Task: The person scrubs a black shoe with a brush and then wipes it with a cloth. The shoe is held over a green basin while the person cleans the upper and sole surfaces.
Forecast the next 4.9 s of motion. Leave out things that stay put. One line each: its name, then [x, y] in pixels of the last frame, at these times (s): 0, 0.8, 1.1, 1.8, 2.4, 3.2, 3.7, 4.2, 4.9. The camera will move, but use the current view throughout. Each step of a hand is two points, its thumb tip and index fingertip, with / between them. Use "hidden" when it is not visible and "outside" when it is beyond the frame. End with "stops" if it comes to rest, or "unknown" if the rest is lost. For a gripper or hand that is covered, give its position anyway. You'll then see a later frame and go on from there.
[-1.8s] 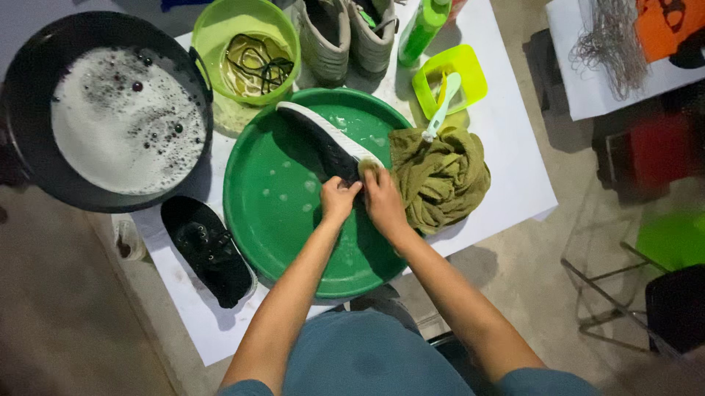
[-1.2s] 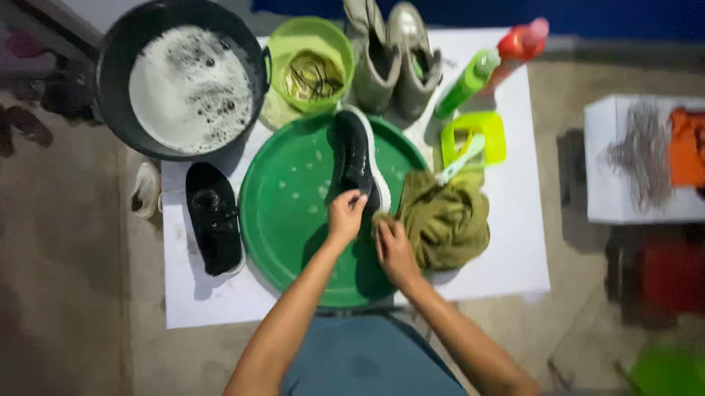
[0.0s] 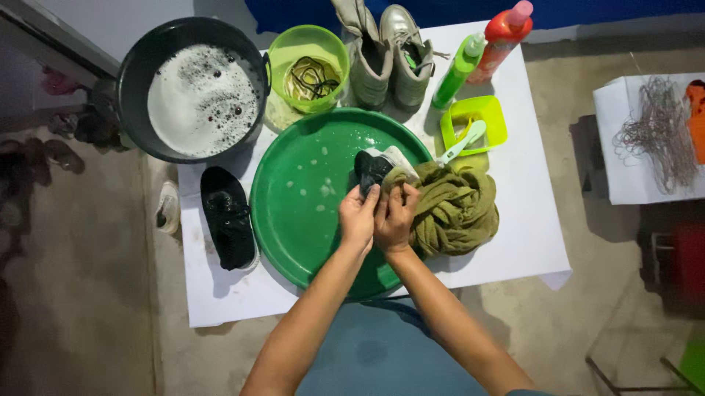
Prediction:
black sneaker with white sole: [378, 173] [380, 162] [378, 166] [363, 161] [370, 158] [369, 153] [343, 150] [356, 195] [345, 188]
olive green cloth: [452, 208] [453, 199] [455, 204] [451, 202] [446, 201] [442, 201] [440, 197] [434, 195] [428, 187]
left hand: [376, 186]/[380, 184] [376, 179]/[388, 179] [372, 173]/[384, 172] [340, 165]/[354, 163] [351, 165]/[365, 166] [347, 153]/[362, 156] [308, 145]/[318, 145] [342, 160]/[344, 169] [335, 175]/[332, 177]
right hand: [382, 195]/[388, 186] [379, 187]/[377, 172] [379, 180]/[381, 169] [381, 166]/[381, 153] [367, 179]/[364, 161] [368, 192]/[366, 177] [377, 187]/[378, 173] [354, 189]/[348, 174] [356, 217]/[339, 205]

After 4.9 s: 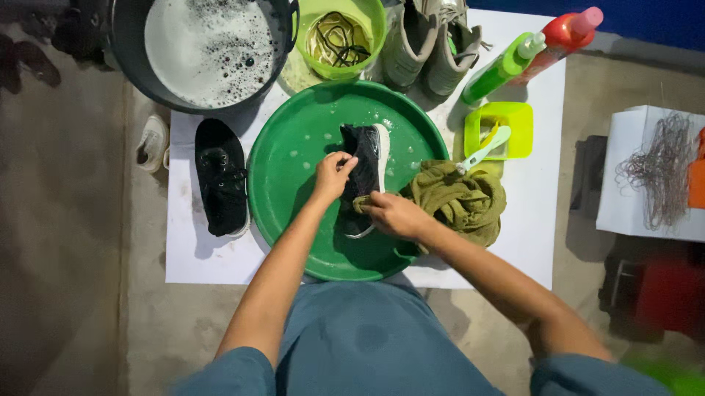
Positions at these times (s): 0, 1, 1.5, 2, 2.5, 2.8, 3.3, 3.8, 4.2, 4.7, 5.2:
left hand: [355, 160]/[351, 161] [351, 171]/[345, 169] [353, 174]/[353, 172] [355, 177]/[352, 174] [357, 176]/[356, 173] [358, 175]/[361, 174] [351, 173]/[359, 174] [350, 172]/[360, 176] [349, 171]/[362, 170] stops
right hand: [375, 215]/[360, 199] [377, 214]/[371, 207] [384, 201]/[372, 185] [379, 207]/[366, 191] [375, 192]/[371, 183] [378, 185]/[375, 172] [369, 191]/[375, 177] [362, 192]/[367, 185] [362, 184]/[366, 176] [375, 169]/[381, 165] [371, 177]/[377, 171]

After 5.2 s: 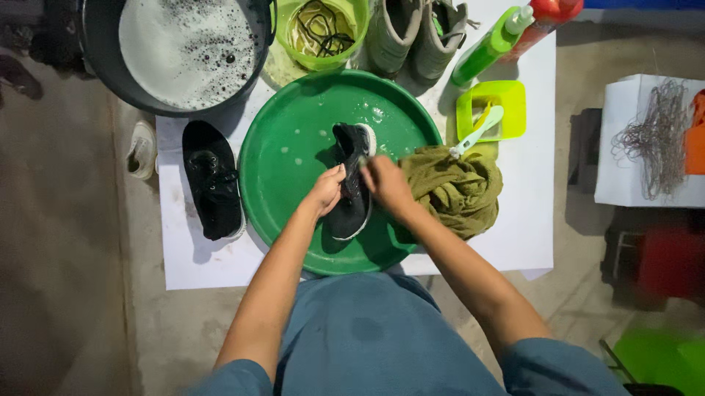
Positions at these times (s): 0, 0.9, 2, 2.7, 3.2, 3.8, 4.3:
black sneaker with white sole: [352, 181] [352, 180] [393, 176] [396, 180] [383, 168] [381, 172] [376, 165]
olive green cloth: [454, 189] [451, 192] [482, 202] [468, 194] [470, 199] [467, 193] [464, 185]
left hand: [344, 166]/[357, 165] [344, 170]/[358, 167] [394, 170]/[390, 167] [392, 169]/[395, 166] [379, 158]/[378, 148] [383, 154]/[382, 150] [375, 145]/[377, 144]
right hand: [361, 171]/[366, 164] [361, 196]/[364, 185] [412, 192]/[427, 173] [405, 198]/[416, 184] [397, 168]/[403, 151] [388, 171]/[393, 156] [378, 178]/[381, 160]

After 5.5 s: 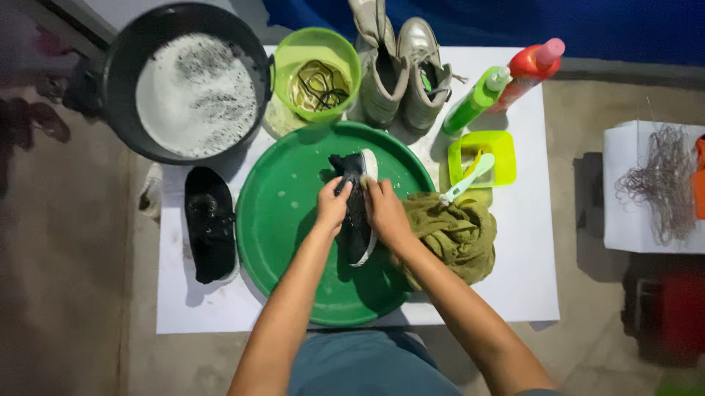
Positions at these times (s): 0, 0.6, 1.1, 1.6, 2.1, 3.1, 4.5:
black sneaker with white sole: [356, 205] [351, 199] [348, 199] [346, 198] [354, 190] [358, 182] [349, 191]
olive green cloth: [453, 234] [452, 234] [444, 230] [440, 225] [438, 225] [441, 224] [438, 231]
left hand: [351, 184]/[349, 179] [352, 196]/[343, 193] [347, 205]/[341, 209] [335, 202]/[334, 202] [340, 194]/[337, 193] [348, 187]/[348, 186] [340, 194]/[343, 190]
right hand: [366, 197]/[367, 182] [364, 239]/[355, 221] [359, 239]/[347, 225] [359, 219]/[351, 203] [352, 229]/[342, 214] [367, 213]/[355, 197] [372, 185]/[378, 180]

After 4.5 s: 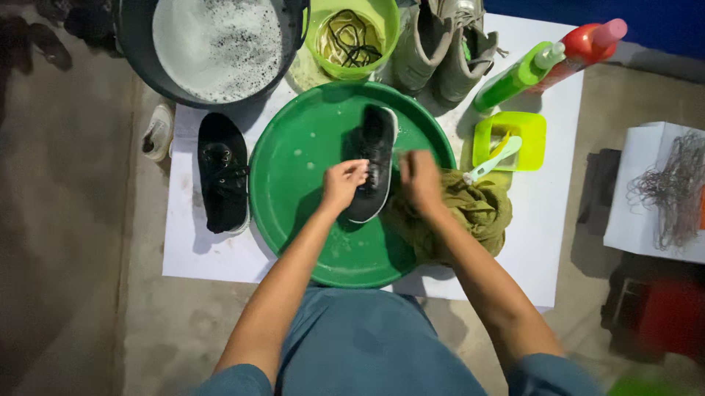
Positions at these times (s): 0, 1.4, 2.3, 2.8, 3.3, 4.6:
black sneaker with white sole: [372, 163] [383, 160] [375, 161] [379, 160] [379, 158] [394, 187]
olive green cloth: [463, 216] [463, 216] [461, 214] [466, 215] [469, 214] [475, 242]
left hand: [364, 166]/[366, 161] [361, 197]/[348, 166] [356, 184]/[346, 182] [363, 164]/[354, 164] [379, 179]/[373, 169] [474, 263]/[458, 205]
right hand: [400, 160]/[407, 155] [367, 193]/[372, 172] [370, 214]/[367, 201] [374, 199]/[377, 191] [394, 176]/[397, 168] [497, 245]/[513, 233]

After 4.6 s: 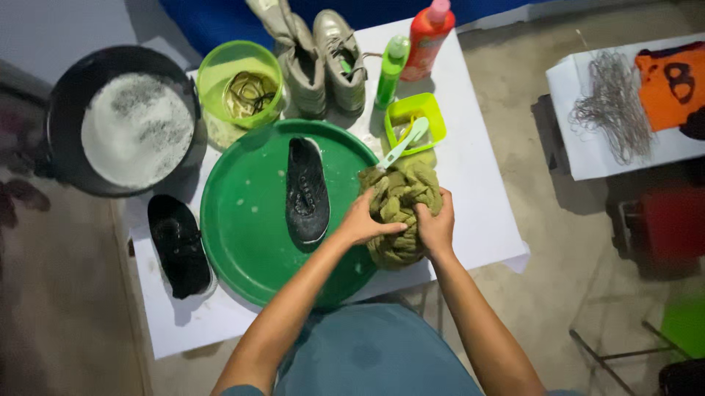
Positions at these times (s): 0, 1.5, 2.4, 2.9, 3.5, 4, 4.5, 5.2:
olive green cloth: [401, 209] [456, 208] [449, 190] [445, 194] [475, 213] [473, 210] [478, 209] [443, 212]
left hand: [403, 228]/[377, 185] [445, 220]/[431, 183] [419, 203]/[423, 190] [442, 192]/[440, 193] [461, 201]/[465, 184] [453, 184]/[452, 179] [445, 208]/[443, 204] [412, 216]/[418, 214]
right hand: [419, 204]/[430, 188] [496, 174]/[484, 171] [456, 219]/[451, 188] [471, 207]/[477, 170] [491, 197]/[487, 172] [486, 205]/[496, 181] [519, 187]/[507, 185] [454, 180]/[432, 173]

